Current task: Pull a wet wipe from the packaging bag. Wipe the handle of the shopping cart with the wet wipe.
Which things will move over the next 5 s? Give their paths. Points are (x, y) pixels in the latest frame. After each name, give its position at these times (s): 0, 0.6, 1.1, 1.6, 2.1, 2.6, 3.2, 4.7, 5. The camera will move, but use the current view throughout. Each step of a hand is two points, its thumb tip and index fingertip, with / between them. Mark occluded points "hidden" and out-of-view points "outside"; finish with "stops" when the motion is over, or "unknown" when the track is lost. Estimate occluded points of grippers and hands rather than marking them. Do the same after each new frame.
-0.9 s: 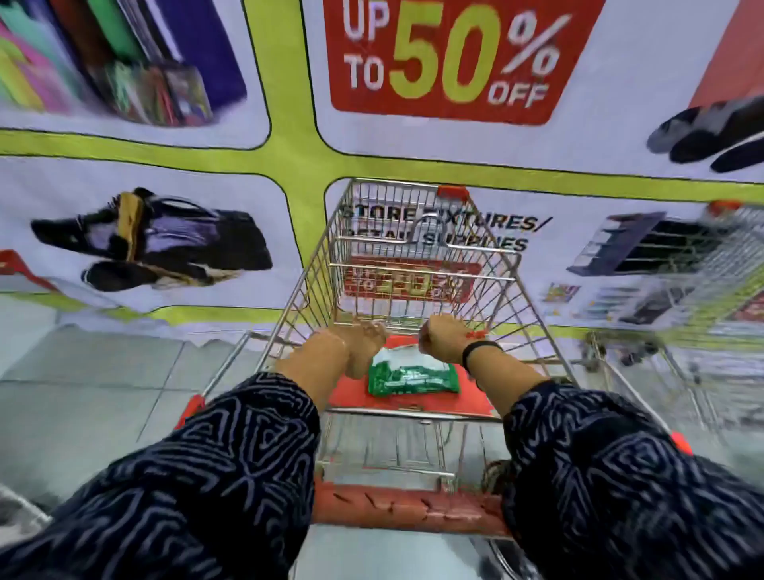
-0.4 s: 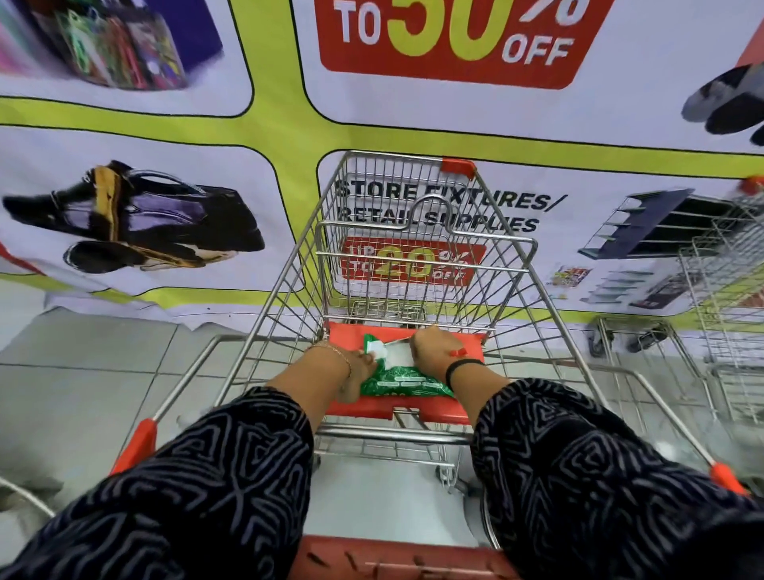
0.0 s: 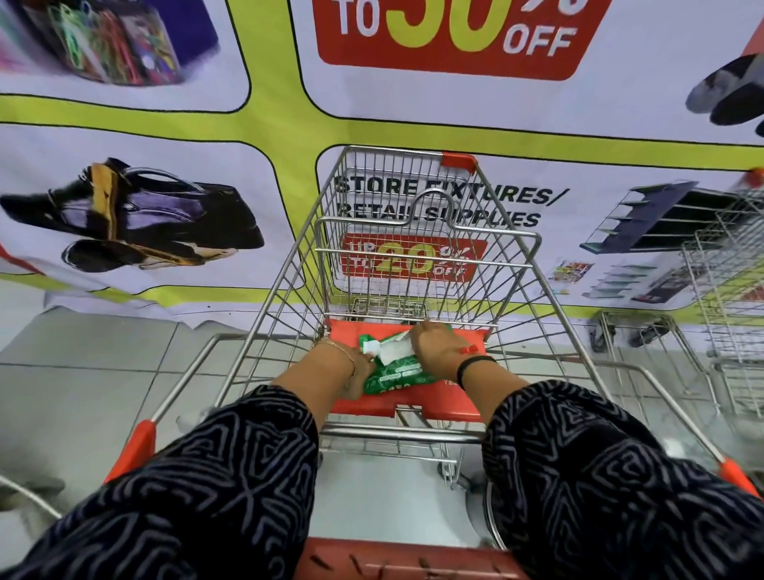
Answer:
green wet wipe packet: (398, 362) (414, 361) (411, 359) stops
white wet wipe: (400, 348) (473, 334) (574, 478) (501, 523) outside (599, 562) (435, 553) (167, 545) (230, 546)
left hand: (340, 382)/(373, 360) (358, 380)/(382, 350) (525, 401)/(552, 391) (492, 448)/(537, 438) (226, 458)/(226, 399) (218, 456)/(238, 381) (164, 441)/(223, 392) (138, 418)/(227, 375) (128, 415)/(224, 374)
right hand: (429, 348)/(416, 338) (445, 293)/(443, 301) (600, 492)/(596, 470) outside/(508, 532) outside/(598, 530) outside/(600, 518) outside/(444, 516) (145, 564)/(190, 516) outside/(178, 515)

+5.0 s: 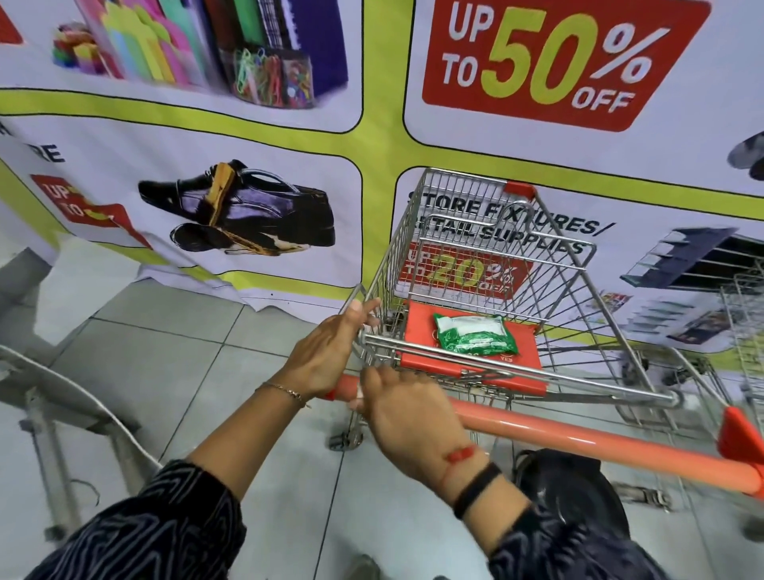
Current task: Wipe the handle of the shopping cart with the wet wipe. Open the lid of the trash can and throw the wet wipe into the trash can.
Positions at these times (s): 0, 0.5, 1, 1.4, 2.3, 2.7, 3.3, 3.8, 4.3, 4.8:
white wet wipe: (390, 397) (452, 410) (514, 424) (672, 460) (531, 428) (707, 469) (733, 527) (716, 539) outside outside
left hand: (356, 299)/(386, 297) (357, 299)/(384, 295) (378, 325)/(386, 303) (364, 319)/(390, 318) (377, 331)/(389, 311) (401, 355)/(383, 330) outside outside outside outside
right hand: (341, 392)/(359, 373) (329, 392)/(351, 371) (530, 444)/(527, 406) (681, 476)/(678, 445) (532, 441)/(537, 408) (733, 467)/(703, 432) (735, 491)/outside (750, 521)/(735, 516) (708, 579)/(698, 554) (672, 577)/(662, 576)

